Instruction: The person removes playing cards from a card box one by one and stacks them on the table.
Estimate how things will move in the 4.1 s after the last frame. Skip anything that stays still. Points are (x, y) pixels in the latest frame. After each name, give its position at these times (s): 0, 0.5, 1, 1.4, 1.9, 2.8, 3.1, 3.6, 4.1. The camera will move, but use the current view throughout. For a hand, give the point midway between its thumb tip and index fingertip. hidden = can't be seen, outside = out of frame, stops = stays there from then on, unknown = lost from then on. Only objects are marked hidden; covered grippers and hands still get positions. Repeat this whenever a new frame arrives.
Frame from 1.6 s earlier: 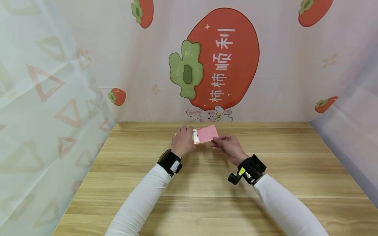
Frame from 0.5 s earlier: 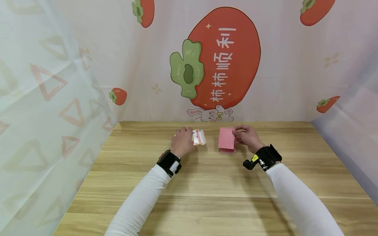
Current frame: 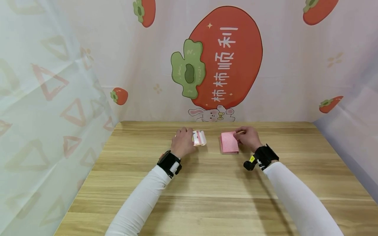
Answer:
right hand: (232, 134) (231, 136) (231, 136) (230, 136) (230, 137) (222, 135) (209, 139) (204, 144) (204, 147)

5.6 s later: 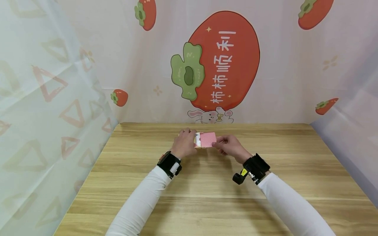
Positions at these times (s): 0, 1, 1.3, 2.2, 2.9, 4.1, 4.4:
pink-backed playing card: (208, 140) (210, 136) (210, 134) (226, 141) stops
right hand: (212, 145) (214, 142) (218, 139) (231, 133) (230, 135) (229, 138) (229, 138)

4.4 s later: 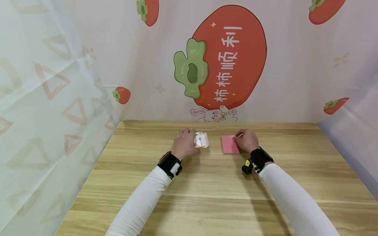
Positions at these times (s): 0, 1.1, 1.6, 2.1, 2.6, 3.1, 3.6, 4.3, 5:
right hand: (233, 137) (233, 137) (214, 139) (205, 145) (204, 147) (205, 148) (206, 148) (214, 145) (214, 148)

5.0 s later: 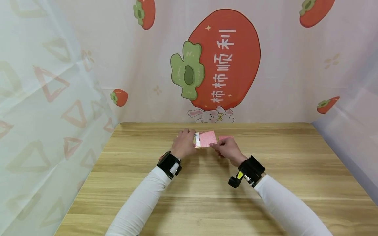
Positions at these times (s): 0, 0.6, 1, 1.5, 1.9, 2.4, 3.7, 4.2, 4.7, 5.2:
pink-backed playing card: (208, 139) (212, 135) (219, 133) (229, 142) (228, 142) stops
right hand: (211, 148) (218, 138) (226, 131) (232, 136) (231, 137) (231, 138) (230, 140) (230, 140) (228, 139) (207, 141)

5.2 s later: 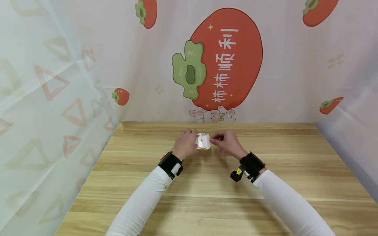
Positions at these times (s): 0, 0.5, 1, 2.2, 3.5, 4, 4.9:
pink-backed playing card: hidden hidden (205, 142) (209, 141) (213, 138) (221, 139) (228, 143)
right hand: (208, 141) (203, 146) (203, 147) (213, 144) (222, 138) (229, 135) (234, 137)

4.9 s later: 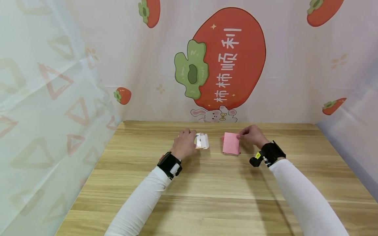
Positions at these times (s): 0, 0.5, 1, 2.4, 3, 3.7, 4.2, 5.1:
right hand: (236, 138) (235, 137) (234, 138) (226, 137) (206, 147) (206, 147) (210, 145) (214, 149)

